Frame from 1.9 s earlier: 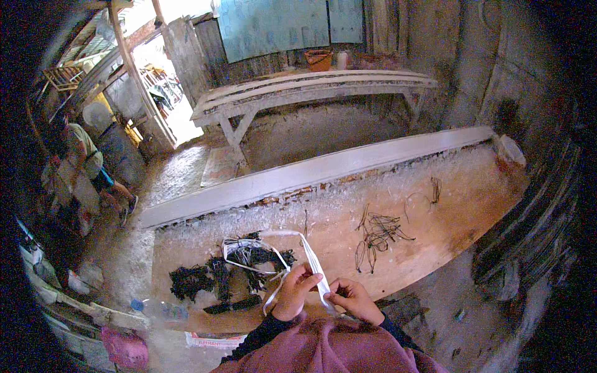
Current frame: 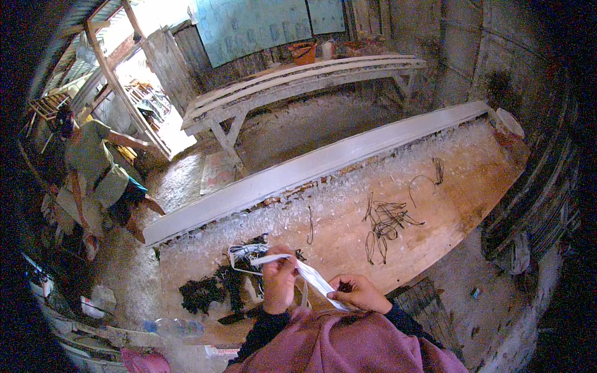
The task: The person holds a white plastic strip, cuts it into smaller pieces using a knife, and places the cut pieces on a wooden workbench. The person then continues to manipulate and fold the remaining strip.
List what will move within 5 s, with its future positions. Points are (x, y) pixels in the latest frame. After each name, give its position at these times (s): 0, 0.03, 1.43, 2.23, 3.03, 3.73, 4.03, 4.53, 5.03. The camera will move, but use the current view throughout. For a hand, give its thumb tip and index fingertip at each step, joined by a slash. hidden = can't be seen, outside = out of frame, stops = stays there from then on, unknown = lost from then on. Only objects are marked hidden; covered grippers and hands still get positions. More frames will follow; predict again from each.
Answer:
white plastic strip: (312, 277) (311, 273) (338, 265) (343, 268) (329, 269) (320, 270) (321, 268) (326, 268) (327, 268)
left hand: (295, 258)/(289, 250) (287, 251)/(281, 243) (334, 292)/(329, 290) (332, 287)/(329, 282) stops
right hand: (331, 294)/(331, 290) (331, 294)/(330, 291) (336, 285)/(340, 282) (336, 289)/(333, 284) (332, 292)/(337, 291) (336, 282)/(336, 283) stops

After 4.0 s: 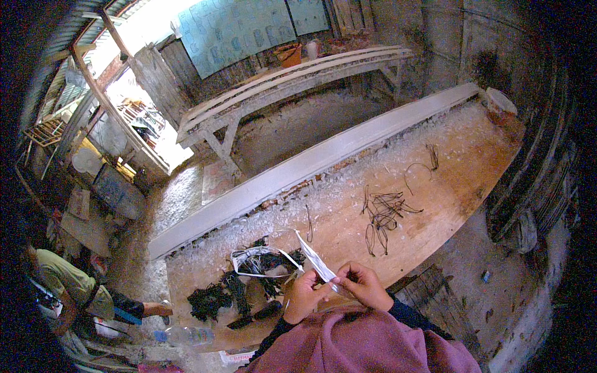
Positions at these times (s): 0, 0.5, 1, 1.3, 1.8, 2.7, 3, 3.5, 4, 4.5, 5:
white plastic strip: (321, 267) (325, 267) (327, 267) (326, 267) (323, 268) (316, 275) (327, 266) (336, 270) (331, 271) (335, 270) (328, 266)
left hand: (334, 283)/(331, 278) (330, 283)/(331, 278) (332, 283)/(329, 277) (331, 282)/(328, 279) (328, 282)/(325, 279) (323, 276)/(327, 277) (328, 276)/(329, 276) (333, 281)/(330, 279) (333, 283)/(332, 281) (335, 283)/(336, 283) (329, 278)/(334, 280)

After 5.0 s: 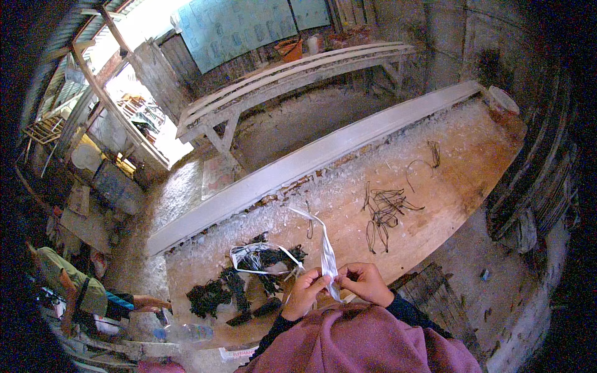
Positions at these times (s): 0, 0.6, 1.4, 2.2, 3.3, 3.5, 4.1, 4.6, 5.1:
white plastic strip: (328, 264) (244, 292) (327, 259) (328, 262) (236, 271) (291, 274) (318, 285) (322, 273) (334, 270)
thin white plastic strip: hidden (350, 271) (333, 251) stops
left hand: (329, 276)/(334, 278) (190, 277)/(195, 269) (322, 275)/(322, 272) (327, 278)/(328, 273) (235, 274)/(235, 274) (291, 280)/(291, 273) (313, 291)/(316, 281) (280, 283)/(285, 276) (270, 284)/(275, 280)
right hand: (339, 279)/(338, 280) (361, 262)/(366, 261) (332, 276)/(330, 274) (331, 278)/(335, 275) (352, 247)/(354, 238) (350, 246)/(347, 236) (338, 283)/(332, 278) (373, 267)/(377, 268) (400, 253)/(401, 256)

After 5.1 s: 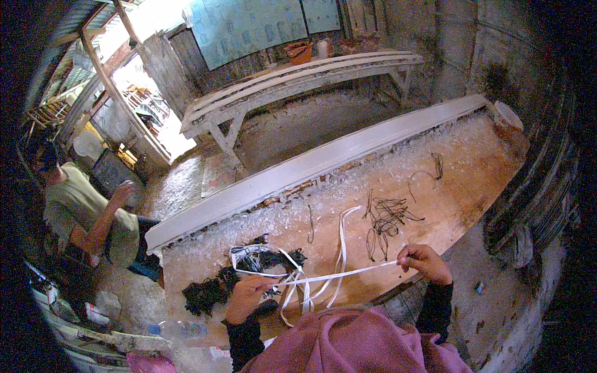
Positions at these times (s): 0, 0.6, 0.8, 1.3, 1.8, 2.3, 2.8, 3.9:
white plastic strip: (334, 275) (350, 263) (345, 251) (325, 271) (322, 274) (324, 273) (323, 277) (319, 269)
left hand: (269, 286)/(274, 282) (298, 293)/(301, 289) (296, 282)/(297, 278) (318, 269)/(321, 271) (319, 272)/(322, 273) (328, 280)/(331, 278) (313, 273)/(318, 272) (321, 275)/(325, 276)
right hand: (400, 262)/(400, 265) (422, 229)/(414, 231) (416, 231)/(409, 230) (337, 279)/(334, 272) (334, 283)/(331, 281) (332, 284)/(334, 282) (334, 283)/(329, 278) (334, 288)/(332, 279)

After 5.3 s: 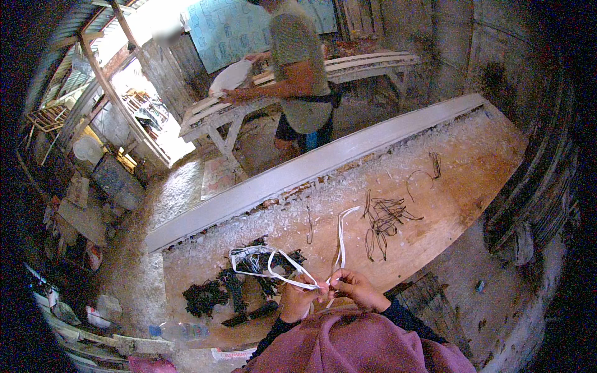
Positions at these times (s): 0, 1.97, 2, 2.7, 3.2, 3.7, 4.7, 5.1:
white plastic strip: (303, 278) (330, 286) (330, 286) (327, 281) (332, 286) (330, 290) (324, 287) (337, 276)
left hand: (325, 288)/(320, 287) (328, 290)/(326, 284) (327, 291)/(325, 285) (325, 281)/(316, 273) (326, 285)/(325, 280) (329, 288)/(329, 286) (317, 280)/(311, 269) (328, 288)/(321, 266)
right hand: (334, 282)/(331, 286) (335, 283)/(335, 283) (334, 284)/(334, 285) (330, 283)/(331, 282) (335, 284)/(331, 288) (331, 289)/(337, 286) (330, 295)/(329, 283) (355, 264)/(355, 262)

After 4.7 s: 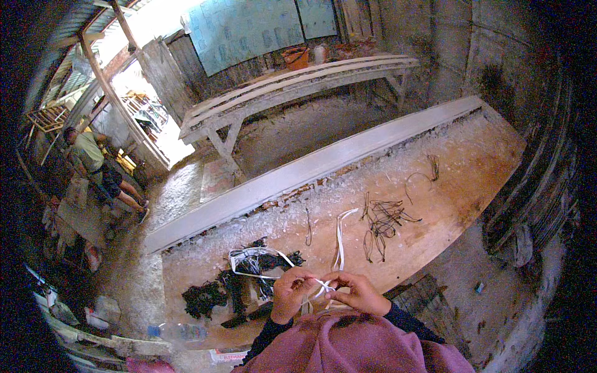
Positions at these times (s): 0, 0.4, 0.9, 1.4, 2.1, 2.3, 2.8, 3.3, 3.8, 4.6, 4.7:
white plastic strip: (323, 287) (336, 277) (329, 272) (352, 281) (319, 286) (329, 278) (340, 272) (318, 283) (354, 284) (325, 281) (327, 281)
left hand: (316, 281)/(310, 270) (327, 288)/(320, 267) (313, 278)/(307, 280) (342, 314)/(339, 310) (292, 271)/(291, 270) (312, 280)/(310, 279) (320, 284)/(315, 284) (296, 270)/(295, 270) (342, 314)/(337, 308) (305, 268)/(301, 268) (315, 277)/(314, 276)
right hand: (329, 295)/(328, 284) (353, 265)/(353, 263) (359, 277)/(355, 269) (366, 257)/(367, 249) (346, 307)/(342, 303) (349, 292)/(351, 288) (364, 260)/(363, 255) (343, 302)/(337, 300) (372, 257)/(374, 253) (345, 298)/(349, 293) (346, 286)/(350, 280)

